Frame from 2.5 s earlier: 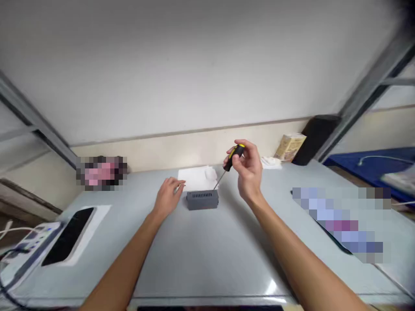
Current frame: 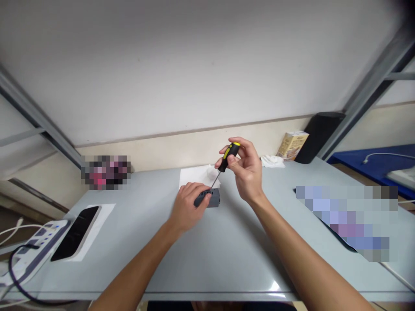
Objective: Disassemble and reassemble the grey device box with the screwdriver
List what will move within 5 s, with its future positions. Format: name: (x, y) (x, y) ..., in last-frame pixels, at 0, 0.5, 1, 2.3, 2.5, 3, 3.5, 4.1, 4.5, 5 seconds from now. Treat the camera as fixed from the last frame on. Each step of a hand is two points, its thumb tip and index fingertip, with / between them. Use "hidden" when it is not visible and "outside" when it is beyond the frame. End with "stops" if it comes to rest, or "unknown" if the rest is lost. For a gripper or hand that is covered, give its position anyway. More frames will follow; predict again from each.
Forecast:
black and yellow screwdriver: (224, 165) (231, 161) (231, 163) (228, 170) (233, 168) (230, 165) (225, 167) (221, 167) stops
left hand: (207, 194)/(210, 191) (182, 182)/(184, 182) (182, 180)/(186, 181) (201, 214)/(205, 195) (200, 200)/(203, 192) (194, 186)/(196, 196) (206, 196)/(211, 191) (206, 195)/(212, 192) stops
right hand: (227, 156)/(230, 143) (234, 152)/(240, 143) (233, 154)/(239, 145) (228, 161)/(232, 150) (237, 156)/(240, 146) (233, 155)/(239, 145) (226, 158)/(231, 146) (223, 158)/(225, 145) (227, 156)/(229, 144) (225, 158)/(225, 147)

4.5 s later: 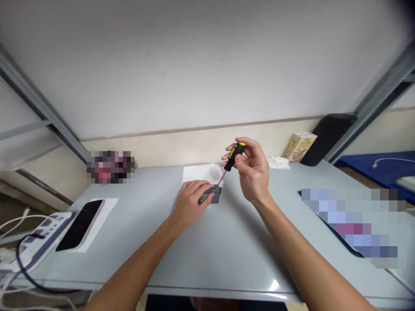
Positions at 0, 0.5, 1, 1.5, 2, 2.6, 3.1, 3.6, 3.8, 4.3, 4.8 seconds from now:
black and yellow screwdriver: (229, 165) (228, 166) (226, 168) (228, 167) (228, 166) (229, 160) (221, 165) (212, 169) stops
left hand: (211, 193)/(215, 188) (213, 192)/(216, 189) (214, 191)/(216, 191) (214, 192)/(217, 191) (215, 192)/(216, 188) (184, 172)/(186, 173) (186, 181)/(188, 181) (183, 180)/(187, 179) (182, 176)/(186, 176) (191, 182)/(198, 183) (189, 189)/(196, 186)
right hand: (235, 155)/(237, 142) (232, 157)/(233, 145) (231, 155)/(231, 147) (231, 156)/(231, 146) (226, 159)/(233, 144) (233, 154)/(247, 143) (222, 160)/(234, 149) (213, 166)/(224, 154) stops

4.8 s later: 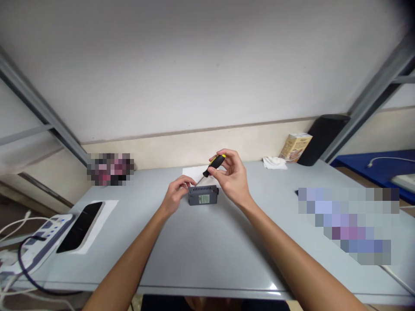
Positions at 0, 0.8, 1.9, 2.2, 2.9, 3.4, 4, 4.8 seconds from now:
black and yellow screwdriver: (208, 171) (208, 172) (222, 162) (234, 160) (228, 187) stops
grey device box (base): (203, 196) (204, 196) (203, 195) (203, 195) (210, 198) (213, 205) (215, 208) (212, 204)
grey device cover: hidden hidden hidden hidden (210, 196) (214, 203) (216, 205) (214, 202)
left hand: (188, 189)/(195, 187) (188, 194)/(195, 188) (185, 184)/(187, 184) (183, 178)/(185, 178) (210, 204)/(213, 196) (216, 221)/(223, 204) (214, 219)/(222, 206) (211, 218)/(217, 198)
right hand: (208, 168)/(219, 156) (208, 168)/(218, 156) (224, 159)/(237, 151) (237, 154)/(250, 146) (220, 175)/(224, 174) (218, 176)/(224, 174) (228, 171)/(232, 172) (227, 172)/(232, 171)

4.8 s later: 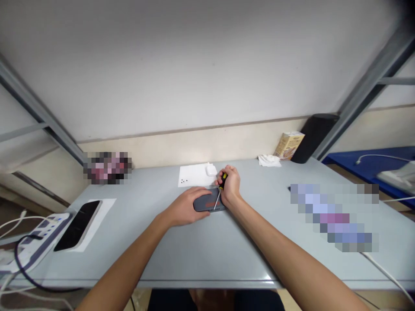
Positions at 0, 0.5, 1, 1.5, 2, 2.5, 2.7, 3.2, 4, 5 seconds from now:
black and yellow screwdriver: (221, 186) (212, 181) (222, 172) (219, 174) (208, 179) (197, 183) (198, 182) (204, 177) (227, 169) (238, 164)
grey device box (base): (209, 202) (201, 204) (201, 203) (195, 205) stops
grey device cover: (210, 200) (206, 201) (232, 199) (235, 198) stops
green circuit board: hidden hidden (207, 199) (206, 200) (206, 200) (206, 200) (206, 200) (206, 200) (206, 200) (222, 188)
left hand: (208, 215)/(213, 196) (211, 218)/(210, 191) (198, 216)/(204, 191) (190, 213)/(197, 190) (184, 189)/(189, 189) (184, 188)/(190, 191) (185, 188)/(189, 191) (191, 191)/(191, 193) (201, 176)/(202, 178) (231, 199)/(232, 179)
right hand: (222, 170)/(228, 169) (204, 177)/(206, 176) (217, 165)/(218, 164) (213, 166)/(217, 166) (204, 171)/(212, 169) (191, 184)/(199, 178) (194, 180)/(204, 175) (204, 169)/(216, 167) (233, 155)/(243, 159) (243, 151)/(252, 156)

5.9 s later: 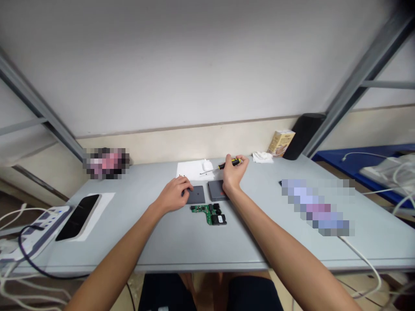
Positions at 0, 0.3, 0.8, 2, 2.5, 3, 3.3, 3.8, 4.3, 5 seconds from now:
black and yellow screwdriver: (222, 166) (224, 166) (227, 163) (237, 156) (223, 176) (222, 177) (221, 176) (221, 177) (229, 214) (212, 187)
green circuit board: (211, 213) (211, 213) (214, 218) (207, 214) (207, 214) (207, 214) (207, 214) (207, 214) (208, 213) (195, 189)
left hand: (185, 189)/(192, 192) (183, 184)/(190, 188) (213, 219)/(220, 212) (179, 183)/(180, 178) (175, 181)/(177, 181) (178, 182)/(182, 179) (179, 184)/(184, 183) (180, 184)/(185, 184) (175, 182)/(180, 182) (177, 187)/(181, 186)
right hand: (230, 154)/(238, 158) (231, 154)/(239, 158) (231, 151)/(240, 152) (242, 143)/(243, 141) (220, 187)/(214, 180) (219, 187)/(212, 182) (219, 185)/(211, 180) (218, 181)/(211, 177) (213, 227)/(209, 215) (200, 194)/(197, 188)

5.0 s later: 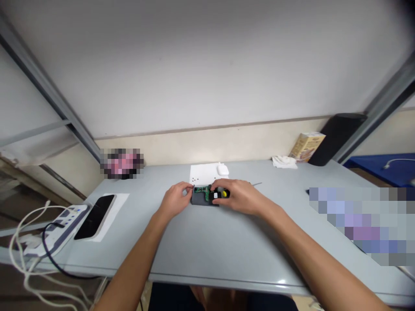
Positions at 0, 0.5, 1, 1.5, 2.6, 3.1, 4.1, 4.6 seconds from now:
black and yellow screwdriver: (229, 193) (226, 197) (242, 165) (235, 170) (241, 170) (239, 171) (230, 180) (225, 180)
grey device box (base): (204, 197) (206, 199) (210, 200) (212, 198) stops
left hand: (190, 190)/(194, 189) (192, 192)/(195, 191) (202, 188)/(204, 184) (222, 206)/(221, 193) (223, 199)/(221, 189) (214, 183)/(215, 187) (221, 208)/(224, 191) (221, 207)/(223, 192)
right hand: (215, 199)/(212, 193) (217, 206)/(213, 198) (252, 148)/(250, 153) (237, 161)/(239, 163) (255, 156)/(253, 165) (252, 155)/(251, 164) (231, 167)/(232, 171) (220, 169)/(220, 174)

